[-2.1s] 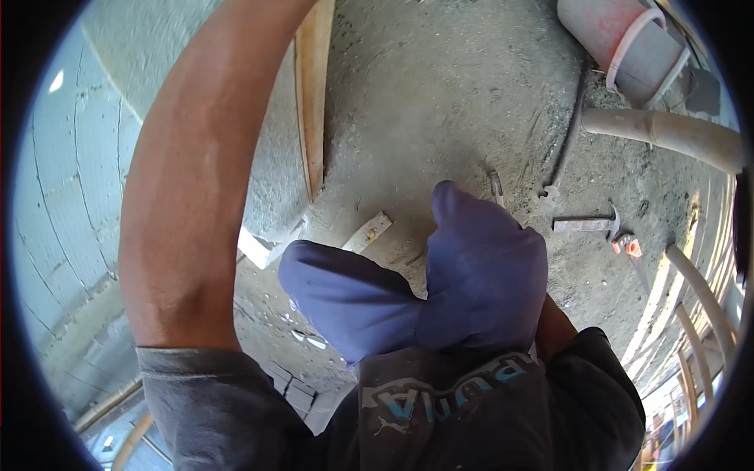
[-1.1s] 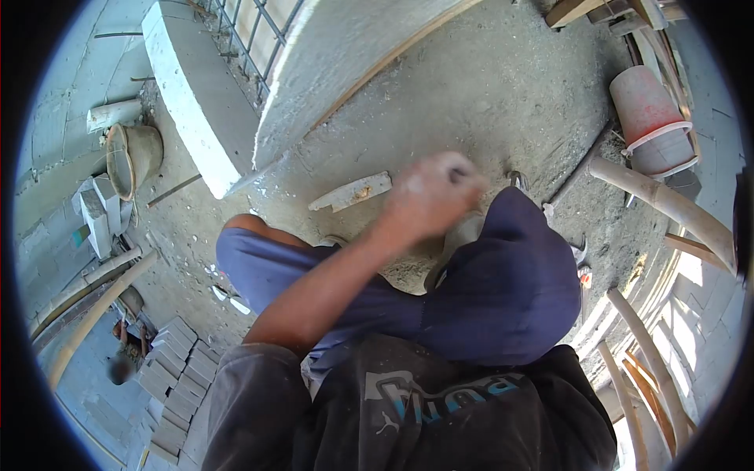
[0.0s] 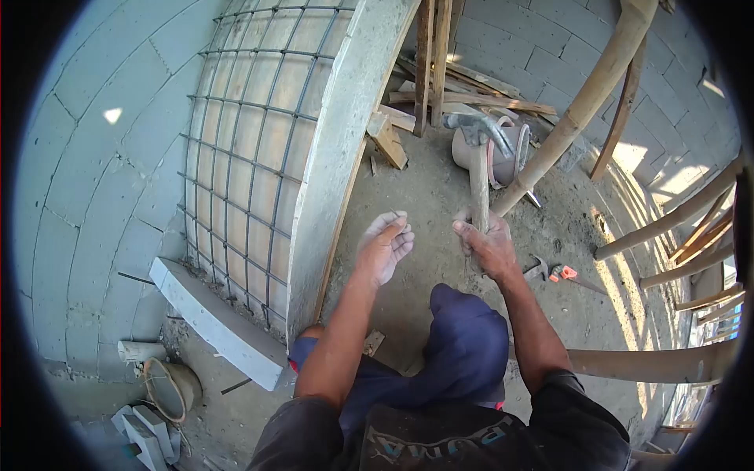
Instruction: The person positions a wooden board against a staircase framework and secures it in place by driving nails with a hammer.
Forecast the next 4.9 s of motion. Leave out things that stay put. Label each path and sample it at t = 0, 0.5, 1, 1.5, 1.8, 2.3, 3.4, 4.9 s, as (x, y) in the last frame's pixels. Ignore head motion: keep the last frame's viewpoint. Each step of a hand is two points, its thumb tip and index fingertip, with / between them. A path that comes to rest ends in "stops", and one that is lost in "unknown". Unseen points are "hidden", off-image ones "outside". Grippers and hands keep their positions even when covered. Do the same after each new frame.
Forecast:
claw hammer with wooden handle: (479, 165) (448, 168) (432, 126) (426, 99) (384, 92) (389, 102) (413, 133) (405, 138)
small metal nail: hidden (395, 148) (426, 163) (415, 150) (408, 143) (398, 133) (377, 114) (371, 112)
left hand: (401, 220)/(400, 217) (391, 145)/(389, 142) (419, 163)/(417, 164) (358, 106)/(322, 69) (360, 101)/(333, 67) (389, 130)/(395, 130) (368, 115)/(374, 114) (361, 115)/(368, 113)
right hand: (455, 226)/(458, 227) (428, 220)/(427, 221) (430, 163)/(430, 163) (420, 128)/(421, 131) (395, 122)/(397, 118) (404, 136)/(405, 130) (417, 166)/(424, 170) (408, 169)/(417, 166)

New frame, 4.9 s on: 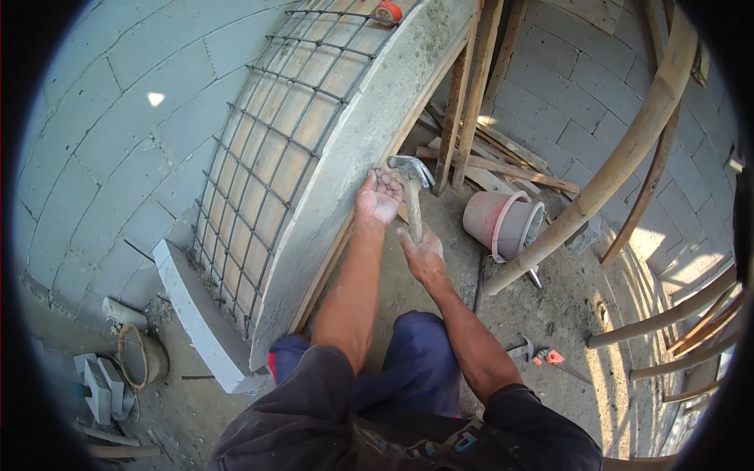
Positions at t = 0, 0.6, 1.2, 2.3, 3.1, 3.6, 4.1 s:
claw hammer with wooden handle: (412, 198) (438, 207) (433, 211) (401, 208) (398, 202) (408, 200) (427, 196)
left hand: (369, 169)/(376, 168) (354, 180)/(341, 170) (337, 195)/(313, 192) (338, 198)/(321, 196) (336, 198)/(311, 191) stops
right hand: (398, 232)/(411, 230) (420, 242)/(426, 252) (414, 243)/(417, 254) (374, 234)/(377, 245) (376, 234)/(380, 244) (380, 231)/(384, 241) (392, 226)/(394, 236)

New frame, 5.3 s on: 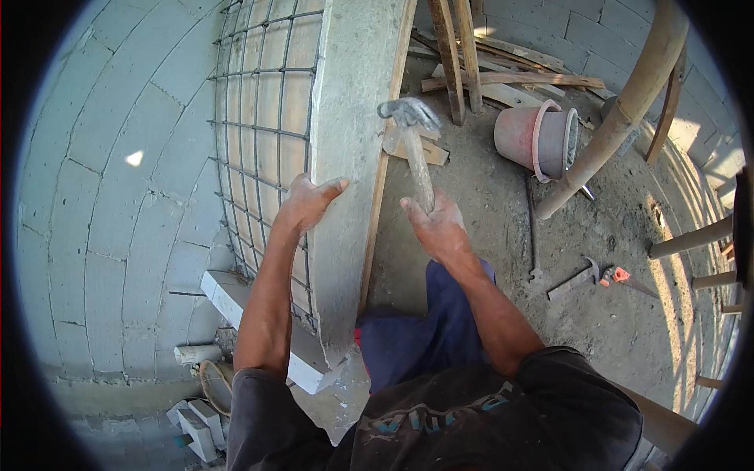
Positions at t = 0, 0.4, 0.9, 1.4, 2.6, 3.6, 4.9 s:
claw hammer with wooden handle: (415, 151) (411, 158) (464, 141) (497, 211) (457, 190) (472, 193) (525, 253)
left hand: (346, 184)/(320, 181) (343, 185)/(321, 182) (344, 184)/(319, 183) (341, 186)/(321, 181) (344, 185)/(330, 181) (331, 195)/(329, 189) (328, 332)/(333, 319)
right hand: (409, 202)/(422, 200) (409, 207)/(421, 203) (423, 195)/(435, 192) (419, 204)/(428, 196) (416, 197)/(417, 192) (460, 241)/(466, 238) (513, 294)/(518, 291)

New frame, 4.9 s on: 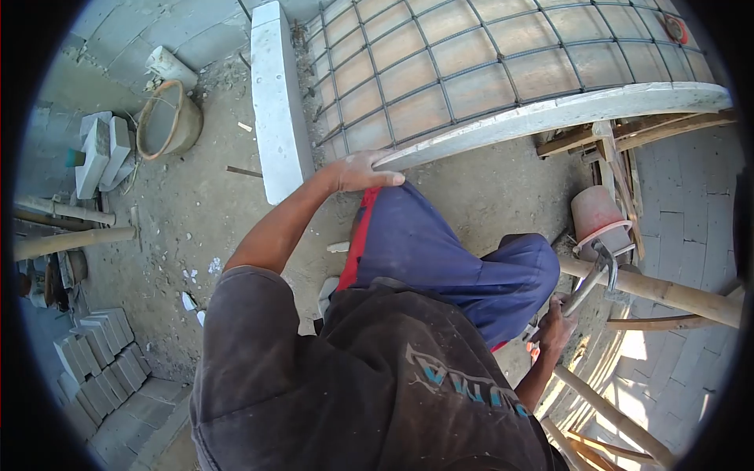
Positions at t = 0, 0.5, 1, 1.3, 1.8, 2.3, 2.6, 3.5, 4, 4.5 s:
claw hammer with wooden handle: (589, 283) (592, 249) (556, 255) (534, 267) (483, 332) (409, 405) outside hidden hidden hidden
left hand: (399, 167)/(400, 158) (392, 174)/(394, 156) (391, 174)/(388, 157) (391, 189)/(362, 161) (283, 442)/(280, 431) outside/(230, 443) outside (340, 456)/(310, 453) (382, 439)/(355, 423) (400, 431)/(375, 403)
right hand: (556, 296)/(555, 298) (556, 261)/(554, 270) (546, 283)/(549, 281) (540, 308)/(547, 300) (486, 384)/(493, 383) outside unknown

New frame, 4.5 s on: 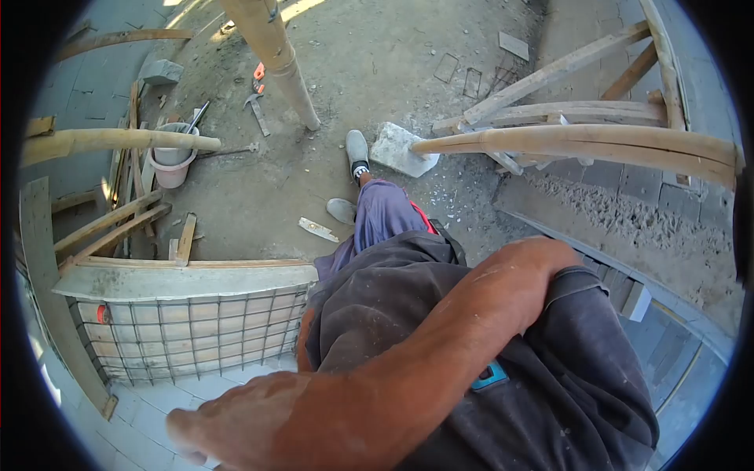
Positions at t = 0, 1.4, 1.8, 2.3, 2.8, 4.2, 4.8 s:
claw hammer with wooden handle: hidden (381, 174) (369, 162) (329, 161) (321, 165) stops
left hand: (309, 281)/(311, 287) (356, 275)/(353, 276) (375, 256)/(382, 265) (300, 293)/(299, 302) (302, 293)/(292, 291) (303, 276)/(301, 276) (301, 275)/(303, 278)
right hand: (237, 454)/(228, 428) (370, 172)/(372, 177) (379, 168)/(378, 164) (345, 167)/(338, 158) (336, 116)/(334, 111) (331, 160)/(333, 160) (331, 164)/(332, 163)

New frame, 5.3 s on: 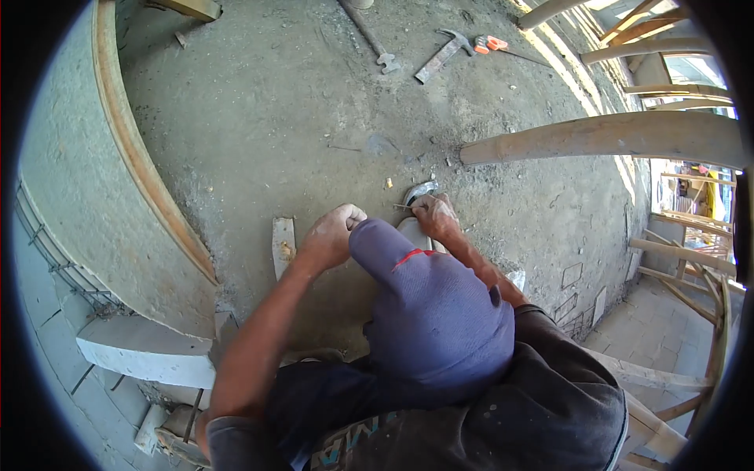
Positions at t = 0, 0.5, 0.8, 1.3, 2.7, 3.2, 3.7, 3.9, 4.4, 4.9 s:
claw hammer with wooden handle: (421, 195) (362, 173) (306, 190) (339, 199) (227, 224) (222, 233) (215, 248) (214, 249) (234, 278) (225, 208)
small metal nail: (404, 206) (340, 210) (294, 213) (224, 234) (174, 245) (169, 254) stops
left hand: (367, 229)/(357, 224) (353, 195)/(358, 191) (286, 215)/(286, 208) (213, 237)/(213, 226) (161, 252)/(162, 238) (156, 255)/(156, 245) (156, 254)/(158, 240) (157, 254)/(158, 238) (158, 254)/(160, 238) (171, 258)/(176, 247)
right hand: (416, 209)/(416, 207) (360, 192)/(363, 192) (308, 222)/(311, 214) (337, 222)/(343, 211) (216, 255)/(216, 233) (215, 261)/(217, 241) (216, 257)/(209, 249) (223, 255)/(215, 246) (212, 270)/(204, 258) (218, 228)/(223, 216)

